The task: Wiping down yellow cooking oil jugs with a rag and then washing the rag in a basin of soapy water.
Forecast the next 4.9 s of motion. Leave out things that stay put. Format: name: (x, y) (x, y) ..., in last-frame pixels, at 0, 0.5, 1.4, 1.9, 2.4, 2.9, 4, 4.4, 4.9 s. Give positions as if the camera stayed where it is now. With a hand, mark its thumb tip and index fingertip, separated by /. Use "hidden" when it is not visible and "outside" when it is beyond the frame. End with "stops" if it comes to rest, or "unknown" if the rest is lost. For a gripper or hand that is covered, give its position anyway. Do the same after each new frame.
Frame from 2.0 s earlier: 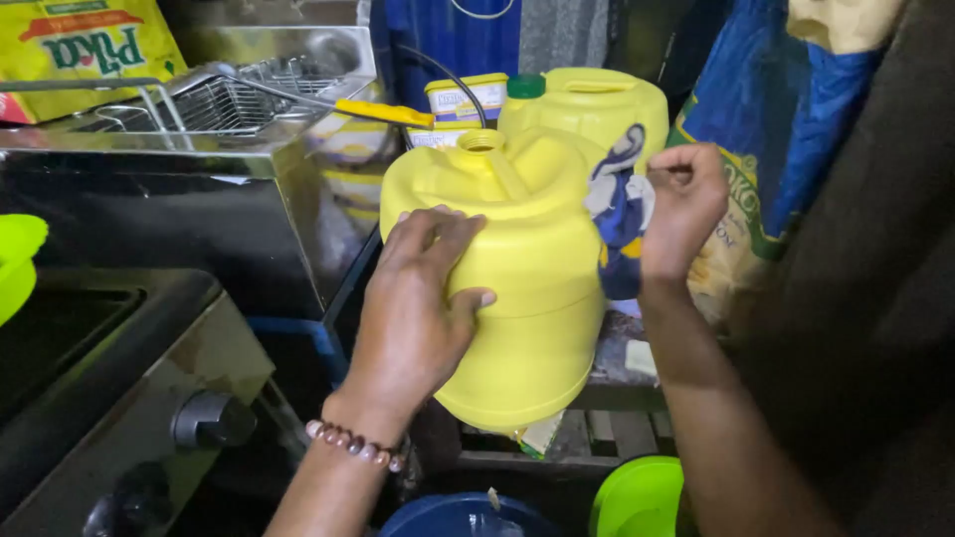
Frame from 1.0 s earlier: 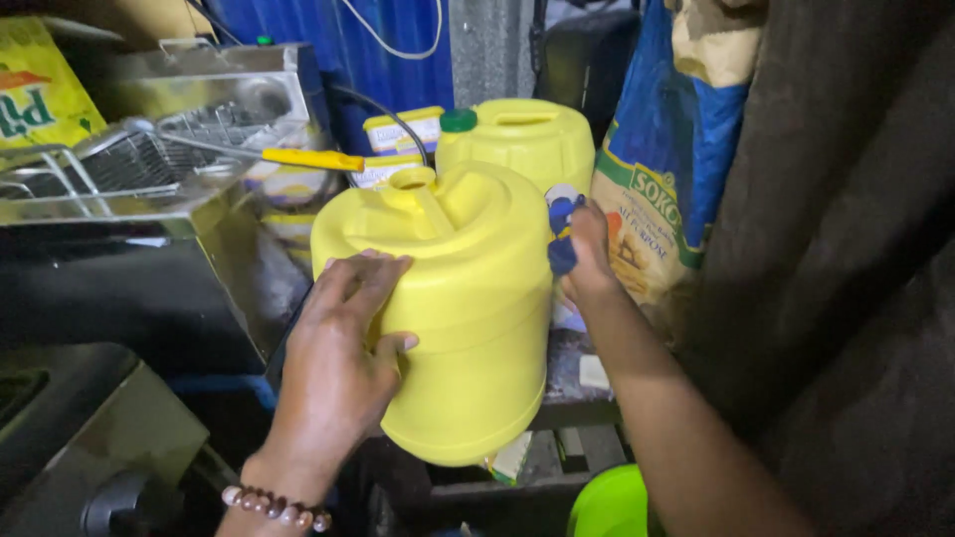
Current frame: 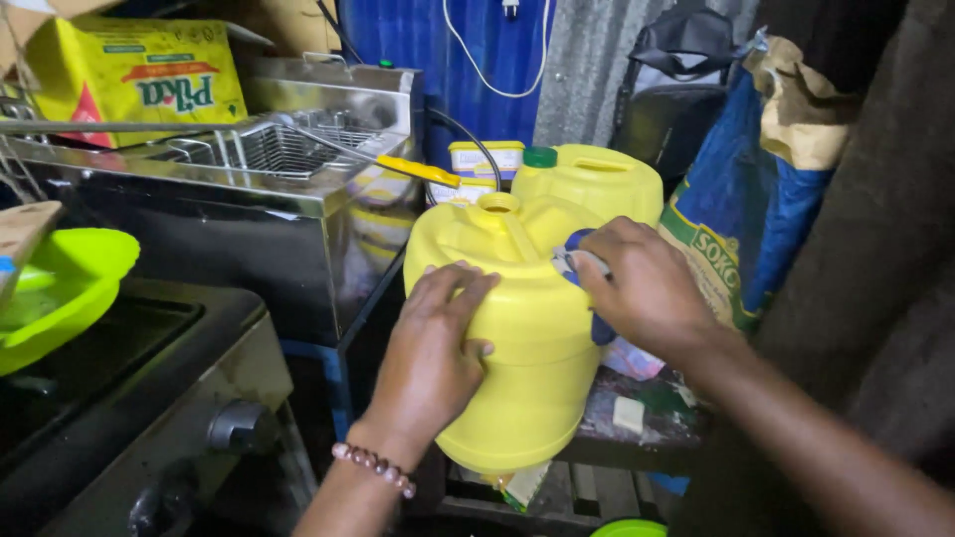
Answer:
blue, white and yellow striped rag: (579, 268) (534, 212) (560, 236) (489, 200) (530, 216) (521, 217) (477, 194) (506, 190) (432, 244)
right hand: (574, 260)/(579, 258) (531, 198)/(526, 205) (553, 231)/(531, 230) (499, 205)/(480, 193) (496, 198)/(513, 184) (489, 207)/(501, 207) (492, 194)/(500, 176) (481, 172)/(496, 166) (466, 259)/(444, 250)

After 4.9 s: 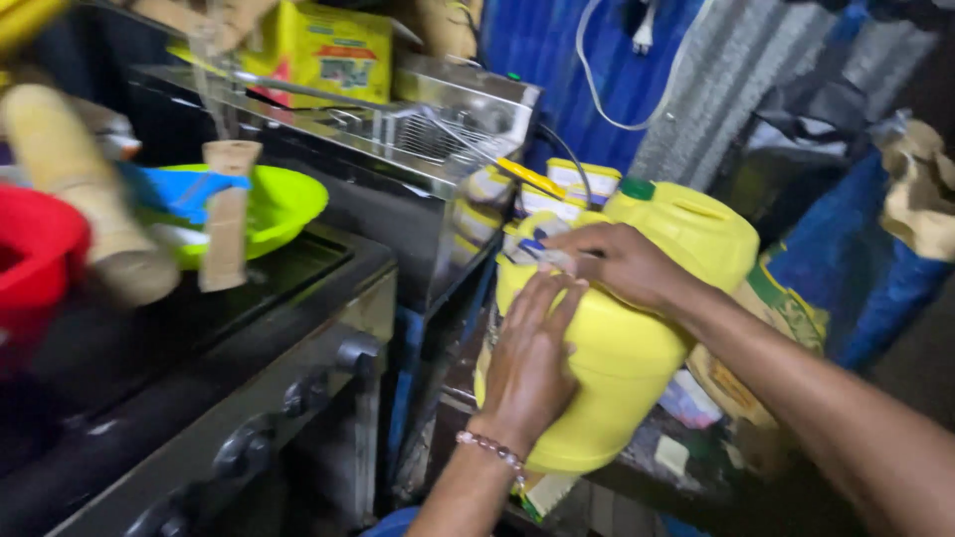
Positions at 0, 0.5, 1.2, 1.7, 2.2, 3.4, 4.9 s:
yellow Nyota cooking oil jug without a cap: (589, 346) (565, 350) (565, 350) (565, 350) (565, 350) (577, 321) hidden
blue, white and yellow striped rag: (540, 248) (574, 298) (571, 381) (508, 385) (469, 486) (582, 490) (494, 426)
left hand: (575, 353)/(588, 286) (508, 429)/(514, 377) (448, 482)/(442, 464) (420, 502)/(414, 478) (496, 507)/(484, 431) (590, 497)/(575, 454) (498, 439)/(462, 415)
right hand: (568, 268)/(548, 255) (582, 345)/(574, 321) (524, 424)/(504, 388) (465, 436)/(467, 409) (471, 474)/(458, 465) (583, 222)/(588, 228) unknown

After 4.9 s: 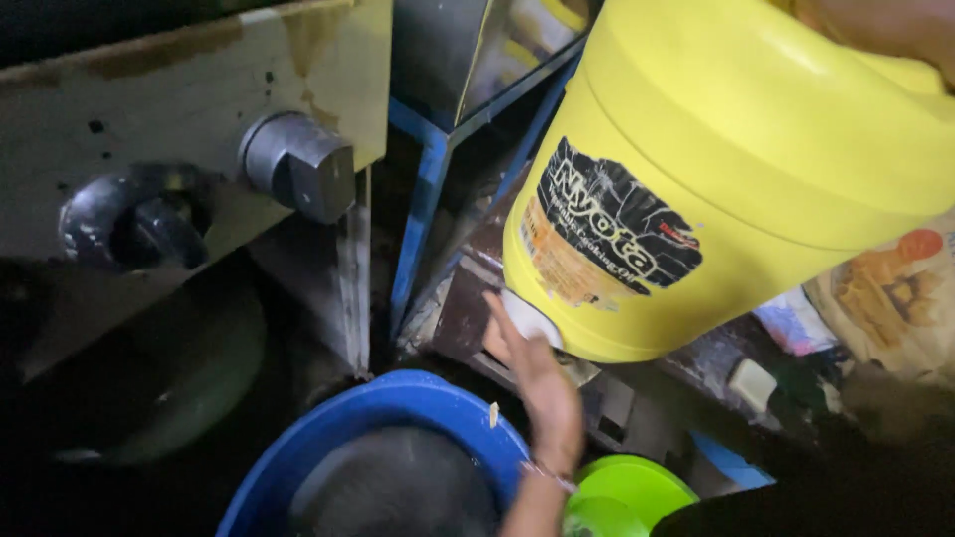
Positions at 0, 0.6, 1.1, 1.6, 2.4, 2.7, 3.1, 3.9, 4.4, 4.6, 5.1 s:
yellow Nyota cooking oil jug without a cap: hidden hidden (708, 169) (709, 189) (715, 191) (709, 189) (704, 199) (731, 193) (734, 178) (742, 173) (746, 188)
blue, white and yellow striped rag: (530, 321) (514, 302) (631, 383) (672, 300) (609, 196) (543, 168) (501, 263) (498, 420) (505, 369) (518, 384) (574, 447)
left hand: (533, 339)/(487, 298) (513, 311)/(492, 269) (648, 388)/(622, 336) (687, 330)/(685, 285) (630, 163)/(604, 139) (563, 133)/(548, 113) (499, 244)/(510, 222) (506, 398)/(485, 340) (496, 330)/(527, 327) (507, 346)/(539, 338) (560, 423)/(587, 399)

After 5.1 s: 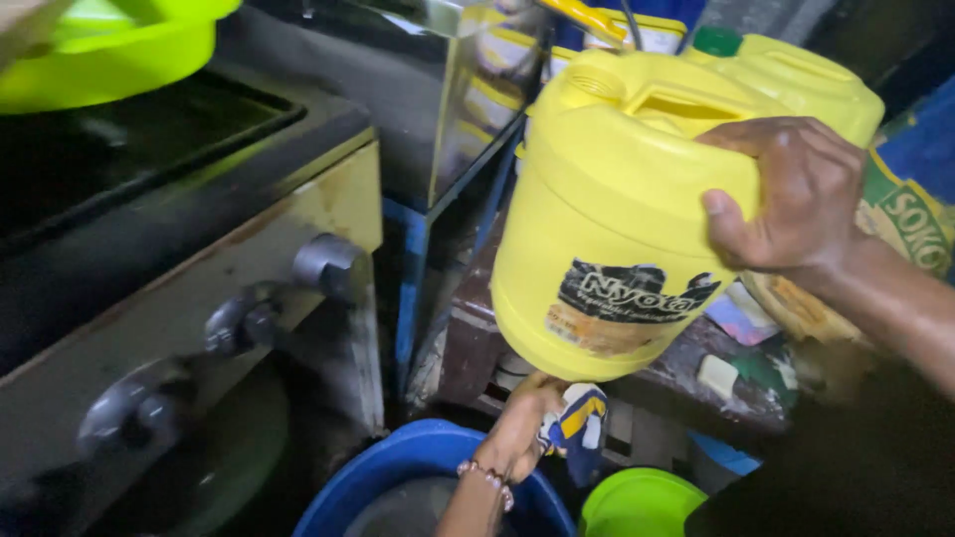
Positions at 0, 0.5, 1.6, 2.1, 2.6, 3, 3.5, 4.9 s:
yellow Nyota cooking oil jug without a cap: (630, 216) (646, 245) (646, 245) (652, 227) (656, 217) (643, 214) stops
blue, white and yellow striped rag: (579, 425) (525, 434) (536, 394) (522, 297) (590, 368) (531, 347) (512, 363) (483, 321)
left hand: (564, 407)/(581, 387) (514, 420)/(514, 394) (524, 405)/(508, 353) (536, 323)/(519, 292) (596, 375)/(582, 366) (512, 342)/(509, 350) (504, 367)/(504, 356) (490, 316)/(485, 308)
right hand: (721, 194)/(715, 131) (735, 218)/(791, 164) (670, 372)/(648, 364) unknown

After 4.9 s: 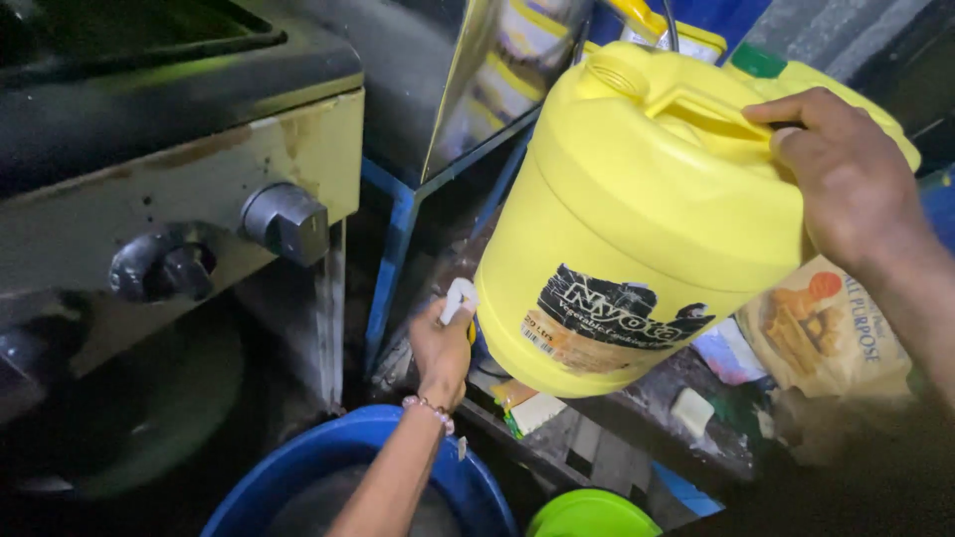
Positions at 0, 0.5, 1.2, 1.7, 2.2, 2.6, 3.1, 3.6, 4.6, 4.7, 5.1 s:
yellow Nyota cooking oil jug without a cap: (642, 224) (637, 232) (577, 370) stops
blue, white and yellow striped rag: (463, 306) (482, 319) (369, 528) outside outside outside outside outside (380, 528) (379, 529) (393, 511)
left hand: (471, 303)/(468, 294) (494, 316)/(491, 296) (362, 506)/(398, 490) outside/(308, 508) outside outside outside (387, 517)/(392, 489) (378, 467)/(383, 438) (359, 476)/(366, 451) (278, 438)/(299, 437)
right hand: (787, 125)/(752, 116) (821, 132)/(788, 129) (390, 520)/(399, 463) (409, 520)/(419, 500) outside outside (407, 511)/(409, 533) (425, 501)/(421, 520) (439, 468)/(425, 461) (435, 467)/(421, 462) (440, 488)/(427, 483)

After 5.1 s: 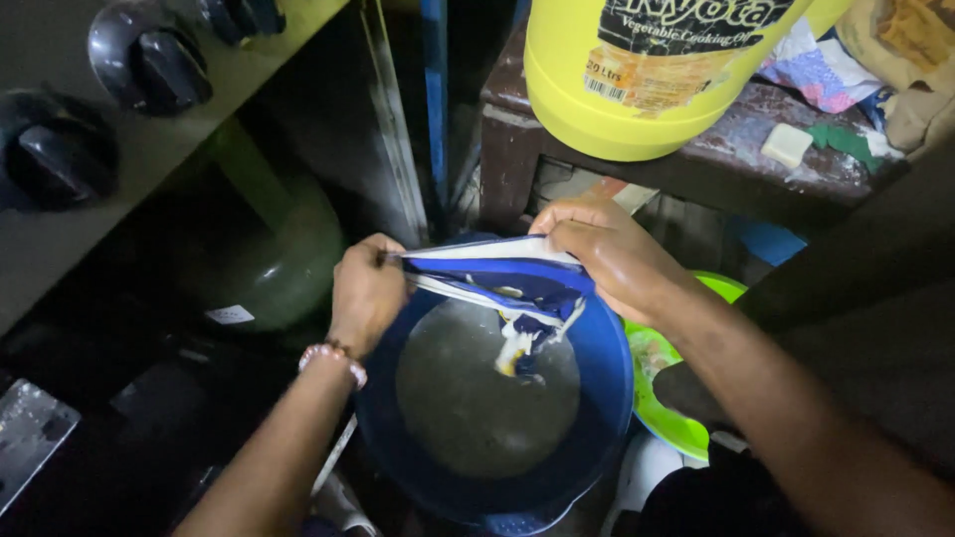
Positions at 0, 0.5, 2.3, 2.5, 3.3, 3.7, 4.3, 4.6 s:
blue, white and yellow striped rag: (504, 291) (486, 327) (499, 375) (486, 339) (478, 373) (482, 274) (504, 256) (491, 244)
left hand: (393, 265)/(409, 263) (423, 274)/(434, 280) (485, 356)/(492, 359) (465, 318)/(472, 316) (476, 387)/(474, 355) (494, 321)/(496, 315) (488, 272)/(494, 220) (483, 241)/(500, 192)
right hand: (540, 250)/(528, 247) (534, 321)/(530, 313) (495, 333)/(497, 358) (479, 351)/(485, 346) (477, 398)/(484, 377) (489, 266)/(483, 236) (532, 291)/(534, 238) (519, 285)/(532, 286)

